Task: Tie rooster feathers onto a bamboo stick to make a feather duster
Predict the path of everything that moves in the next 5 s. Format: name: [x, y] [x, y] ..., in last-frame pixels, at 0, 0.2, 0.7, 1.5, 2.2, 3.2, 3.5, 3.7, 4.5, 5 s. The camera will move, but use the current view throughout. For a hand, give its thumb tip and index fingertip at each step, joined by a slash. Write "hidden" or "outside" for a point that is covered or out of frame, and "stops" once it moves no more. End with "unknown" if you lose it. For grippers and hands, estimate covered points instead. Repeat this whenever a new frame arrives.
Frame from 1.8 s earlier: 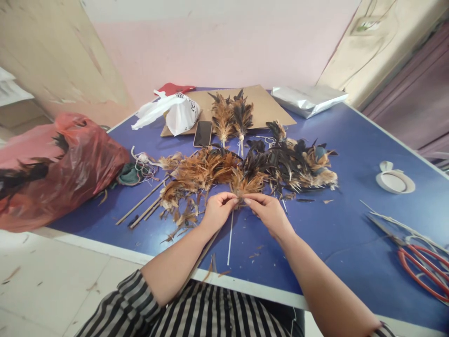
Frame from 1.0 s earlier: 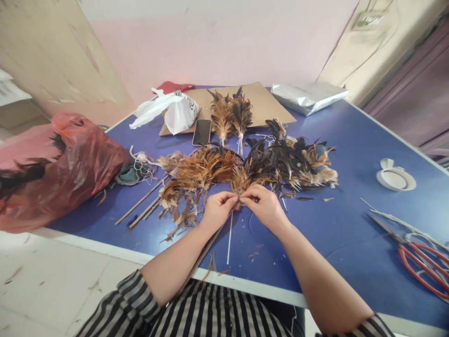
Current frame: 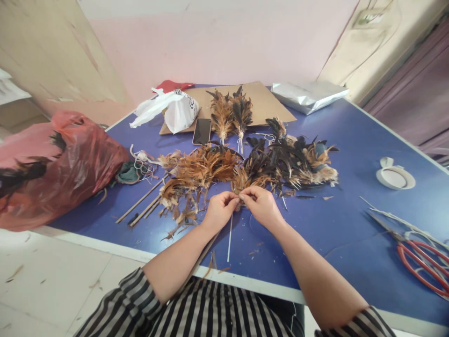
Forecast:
left hand: [239, 200]/[239, 202] [238, 202]/[240, 200] [239, 197]/[240, 195] [230, 190]/[231, 184] unknown
right hand: [243, 196]/[241, 198] [245, 193]/[244, 197] [254, 190]/[252, 194] [240, 204]/[239, 200] [238, 205]/[233, 200] [242, 199]/[240, 203] [243, 197]/[241, 200] [242, 198]/[241, 201] [245, 200]/[246, 199] [247, 198]/[250, 193]

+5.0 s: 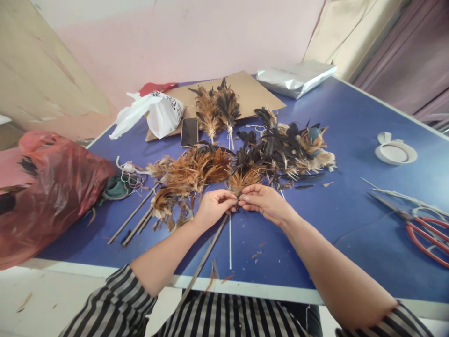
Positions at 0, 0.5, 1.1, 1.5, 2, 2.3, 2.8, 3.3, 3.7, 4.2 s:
right hand: [242, 198]/[245, 192] [239, 199]/[242, 194] [241, 198]/[243, 193] [239, 201]/[237, 198] [240, 199]/[239, 194] [239, 200]/[239, 200] [238, 202]/[237, 206] [242, 202]/[238, 201] [238, 205]/[237, 202] [239, 205]/[239, 207]

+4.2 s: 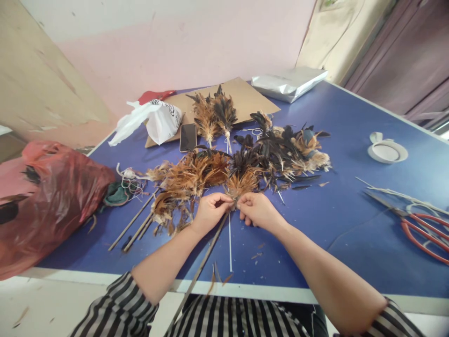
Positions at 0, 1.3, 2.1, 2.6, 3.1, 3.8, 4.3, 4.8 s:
left hand: [230, 204]/[233, 203] [235, 205]/[231, 200] [231, 201]/[229, 198] [227, 195]/[222, 193] [230, 201]/[228, 200] [231, 204]/[230, 203] [229, 200]/[228, 201] [229, 200]/[227, 200]
right hand: [238, 208]/[238, 209] [238, 203]/[238, 204] [239, 205]/[237, 207] [239, 204]/[239, 208] [238, 203]/[237, 205] [235, 202]/[233, 198] [233, 204]/[230, 203] [237, 208]/[236, 210]

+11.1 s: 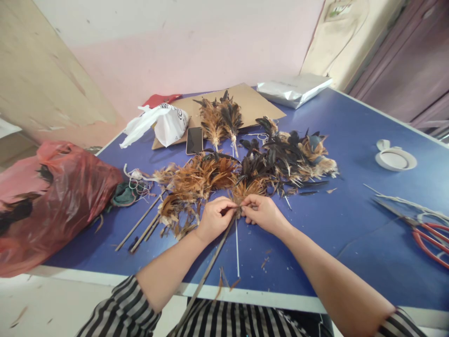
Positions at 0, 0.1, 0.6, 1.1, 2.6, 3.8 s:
feather duster on bamboo stick: [243, 195] [243, 195] [242, 196] [242, 196] [236, 193] [212, 197]
left hand: [234, 209]/[239, 209] [234, 208]/[238, 209] [234, 210]/[238, 212] [238, 214]/[243, 218] [235, 210]/[234, 213] [197, 214]/[204, 206]
right hand: [243, 210]/[242, 209] [243, 209]/[242, 209] [246, 207]/[246, 206] [247, 203]/[248, 202] [246, 214]/[244, 218] [237, 272]/[232, 277]

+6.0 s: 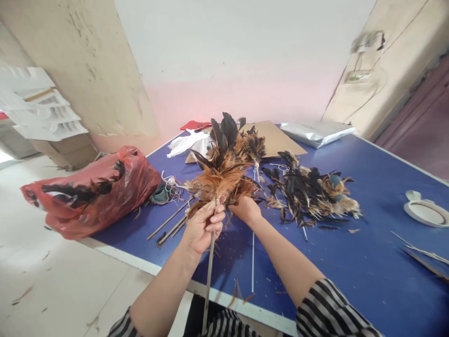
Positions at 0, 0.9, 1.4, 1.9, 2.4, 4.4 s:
feather duster on bamboo stick: [218, 192] [245, 199] [250, 201] [249, 200] [238, 199] [198, 198]
left hand: [218, 207]/[222, 200] [247, 211]/[243, 210] [249, 212]/[251, 214] [250, 216]/[250, 216] [239, 213]/[237, 208] [198, 212]/[201, 206]
right hand: [234, 206]/[236, 209] [254, 212]/[256, 215] [255, 213]/[255, 215] [252, 214]/[246, 218] [247, 221]/[245, 227] unknown

